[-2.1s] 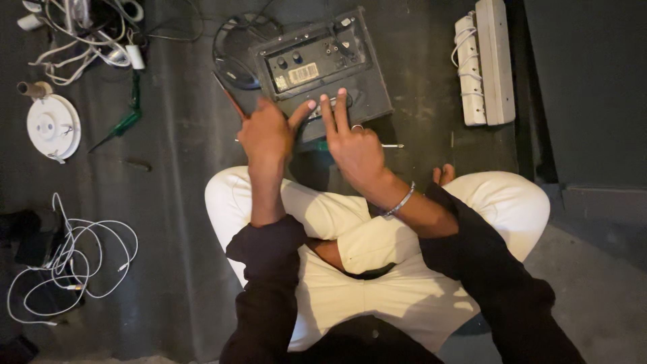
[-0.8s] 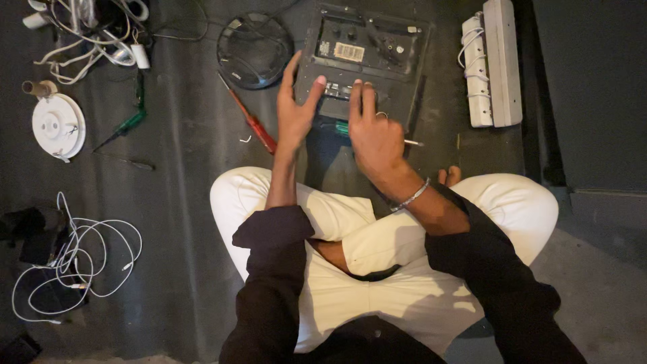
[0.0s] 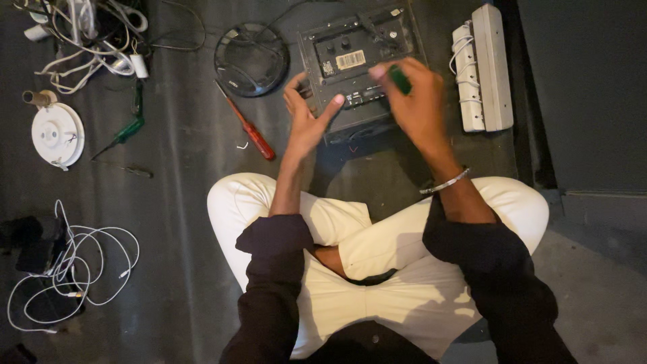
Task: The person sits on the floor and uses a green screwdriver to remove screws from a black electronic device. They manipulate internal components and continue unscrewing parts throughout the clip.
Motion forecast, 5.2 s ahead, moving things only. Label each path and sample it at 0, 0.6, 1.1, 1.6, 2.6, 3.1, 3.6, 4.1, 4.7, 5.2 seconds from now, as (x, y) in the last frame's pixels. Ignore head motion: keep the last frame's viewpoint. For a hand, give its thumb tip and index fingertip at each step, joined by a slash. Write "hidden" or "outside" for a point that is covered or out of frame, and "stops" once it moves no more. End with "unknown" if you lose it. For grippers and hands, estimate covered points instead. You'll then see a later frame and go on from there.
green-handled screwdriver: (397, 78) (419, 75) (408, 56) (377, 70) (372, 69) (367, 71) (360, 77) (354, 82) (347, 84) (361, 67)
left hand: (340, 98)/(301, 73) (343, 105)/(338, 93) (343, 110)/(337, 99) (344, 108)/(337, 95) (345, 110)/(342, 97) (345, 110)/(343, 95) (347, 111)/(344, 94) (345, 112)/(341, 94) (308, 90)/(307, 79) (297, 98)/(276, 80)
right hand: (374, 70)/(377, 68) (400, 56)/(397, 62) (393, 62)/(406, 46) (368, 82)/(376, 68) (370, 75)/(379, 66) (368, 80)/(375, 68) (362, 84)/(369, 73) (353, 91)/(361, 79) (349, 93)/(342, 92) (357, 83)/(354, 71)

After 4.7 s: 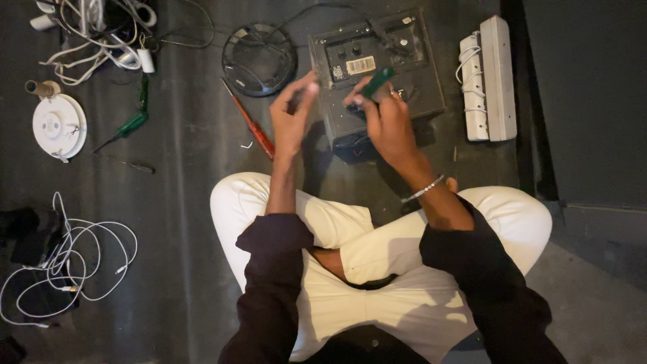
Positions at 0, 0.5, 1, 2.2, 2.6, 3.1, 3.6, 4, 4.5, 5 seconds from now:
green-handled screwdriver: (371, 88) (383, 75) (383, 73) (382, 73) (383, 73) (385, 74) (387, 72) (385, 72) (377, 76) (350, 88)
round black plastic cover: (260, 60) (264, 58) (265, 58) (283, 91) (248, 63) (266, 78) (270, 89) (276, 93) stops
left hand: (318, 93)/(317, 82) (304, 100)/(284, 81) (297, 95)/(275, 81) (300, 114)/(294, 93) (247, 79)/(236, 67) (284, 100)/(268, 85) (293, 115)/(287, 99) (308, 91)/(302, 81) (367, 136)/(354, 113) (362, 132)/(351, 112)
right hand: (359, 98)/(352, 96) (367, 89)/(365, 77) (367, 88)/(368, 76) (365, 88)/(366, 75) (366, 87)/(368, 73) (366, 88)/(368, 74) (368, 86)/(370, 73) (367, 86)/(368, 74) (361, 93)/(364, 76) (356, 104)/(350, 88)

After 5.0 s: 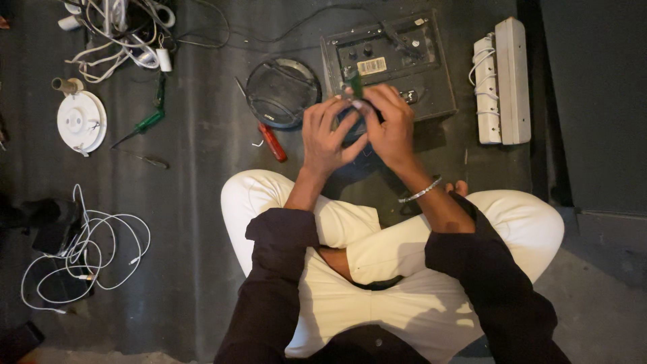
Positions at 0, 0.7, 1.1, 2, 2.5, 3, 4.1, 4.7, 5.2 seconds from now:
green-handled screwdriver: (355, 88) (414, 59) (431, 57) (427, 55) (419, 64) (416, 58) (400, 64) (395, 57) (397, 53)
left hand: (366, 133)/(356, 113) (374, 135)/(359, 110) (377, 137)/(362, 110) (380, 136)/(358, 113) (366, 137)/(347, 111) (360, 123)/(348, 112) (355, 116)/(346, 107) (388, 70)/(394, 43) (393, 64)/(389, 40)
right hand: (361, 104)/(354, 88) (397, 78)/(397, 68) (413, 71)/(414, 60) (411, 66)/(408, 60) (405, 74)/(401, 67) (404, 75)/(400, 68) (394, 74)/(394, 70) (394, 80)/(388, 67) (392, 78)/(391, 61)

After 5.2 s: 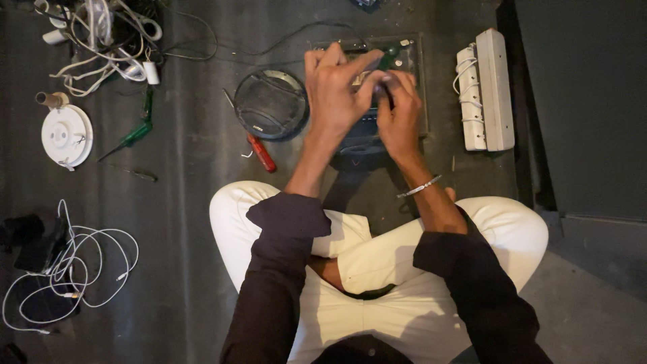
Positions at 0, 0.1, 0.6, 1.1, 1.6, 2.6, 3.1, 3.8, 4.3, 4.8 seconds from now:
green-handled screwdriver: (385, 66) (386, 70) (383, 66) (397, 67) (393, 66) (390, 70) (415, 77) (395, 86) stops
left hand: (382, 75)/(377, 53) (389, 80)/(378, 55) (384, 77)/(387, 48) (369, 71)/(364, 52) (368, 94)/(370, 80) (370, 93)/(370, 87) (368, 93)/(367, 85) (341, 114)/(342, 105) (339, 116)/(339, 105) (332, 121)/(340, 109)
right hand: (382, 89)/(380, 73) (377, 91)/(383, 76) (383, 93)/(378, 77) (379, 81)/(379, 75) (383, 85)/(392, 70) (372, 89)/(378, 76) (391, 79)/(390, 68) (375, 91)/(376, 81) stops

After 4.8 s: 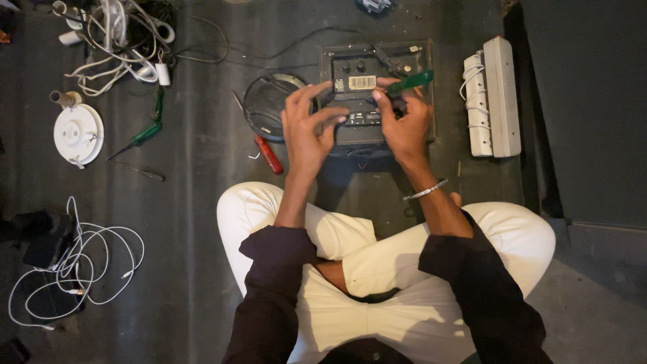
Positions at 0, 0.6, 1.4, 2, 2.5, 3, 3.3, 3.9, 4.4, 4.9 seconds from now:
green-handled screwdriver: (398, 87) (398, 87) (376, 95) (378, 91) (376, 92) (372, 95) (362, 101) (349, 95) stops
left hand: (337, 123)/(345, 111) (341, 125)/(344, 111) (350, 129)/(344, 108) (350, 129)/(344, 108) (350, 129)/(346, 109) (351, 130)/(345, 110) (345, 128)/(338, 101) (347, 104)/(342, 82) stops
right hand: (376, 93)/(380, 82) (376, 93)/(380, 80) (359, 108)/(357, 86) (359, 106)/(357, 86) (357, 107)/(356, 88) (357, 108)/(353, 80) (356, 113)/(345, 94) (352, 115)/(349, 106) (353, 116)/(348, 105) (346, 114)/(349, 100)

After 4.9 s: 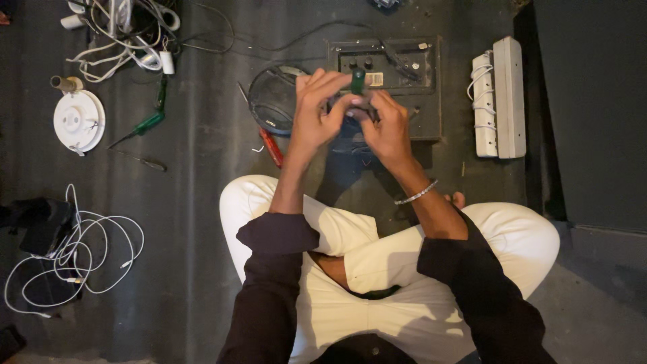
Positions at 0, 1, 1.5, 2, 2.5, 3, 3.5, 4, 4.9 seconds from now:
right hand: (353, 110)/(357, 96) (353, 115)/(357, 98) (352, 115)/(364, 107) (357, 111)/(353, 97) (357, 110)/(359, 101) (355, 113)/(355, 96) (357, 112)/(359, 99) stops

